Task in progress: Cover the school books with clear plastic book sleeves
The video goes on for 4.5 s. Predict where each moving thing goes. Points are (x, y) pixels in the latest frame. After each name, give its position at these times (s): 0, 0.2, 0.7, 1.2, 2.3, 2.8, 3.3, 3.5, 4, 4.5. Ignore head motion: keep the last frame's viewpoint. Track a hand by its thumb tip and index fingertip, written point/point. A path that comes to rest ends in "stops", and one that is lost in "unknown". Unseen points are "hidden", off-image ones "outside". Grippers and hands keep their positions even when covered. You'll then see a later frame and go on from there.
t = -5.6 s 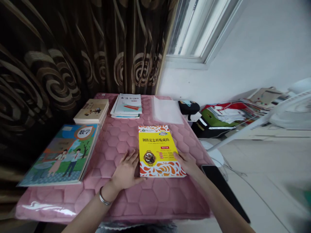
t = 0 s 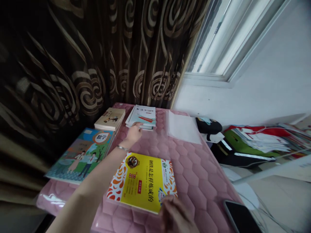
yellow book with orange-patterned borders: (143, 181) (145, 184) (145, 184) (145, 184) (144, 183) (143, 182) (143, 188) (143, 187) (143, 179) (145, 176)
clear plastic book sleeve: (148, 144) (141, 147) (141, 147) (141, 147) (141, 147) (141, 147) (141, 147) (141, 147) (141, 147) (139, 145)
left hand: (140, 129)/(143, 125) (126, 144)/(128, 141) (120, 167)/(121, 160) (120, 167)/(121, 159) (126, 210)/(138, 187) (125, 207)/(138, 188) (126, 179)/(127, 172) (124, 158)/(121, 159) (127, 146)/(125, 146) unknown
right hand: (165, 201)/(160, 207) (175, 173)/(173, 175) (168, 171)/(167, 164) (168, 172)/(166, 164) (163, 214)/(154, 196) (164, 213)/(154, 197) (167, 189)/(162, 191) (171, 165)/(167, 166) (135, 161)/(134, 151) (138, 160)/(136, 150)

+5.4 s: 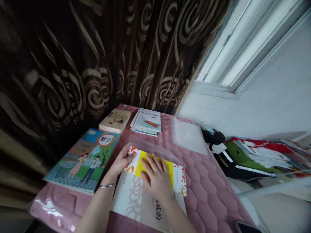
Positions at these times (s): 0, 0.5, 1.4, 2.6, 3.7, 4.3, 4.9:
clear plastic book sleeve: (155, 150) (155, 146) (162, 148) (165, 146) (163, 144) stops
right hand: (143, 172)/(141, 160) (151, 169)/(147, 162) (179, 162)/(185, 151) (179, 162)/(181, 156) (178, 162)/(178, 165) stops

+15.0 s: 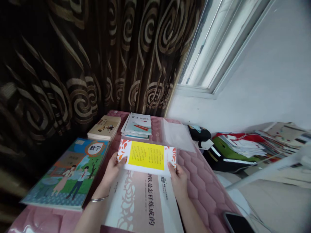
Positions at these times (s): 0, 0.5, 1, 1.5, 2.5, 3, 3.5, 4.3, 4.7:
left hand: (128, 157)/(125, 155) (128, 157)/(126, 155) (126, 162)/(124, 159) (126, 162)/(124, 160) (124, 162)/(123, 162) (122, 163)/(122, 162) (124, 159)/(123, 157) (127, 151)/(124, 151) (135, 152)/(136, 148)
right hand: (168, 163)/(165, 161) (168, 165)/(165, 161) (167, 167)/(163, 166) (168, 169)/(163, 167) (170, 171)/(164, 168) (169, 170)/(164, 171) (169, 167)/(166, 162) (161, 155)/(161, 155) (161, 156)/(159, 151)

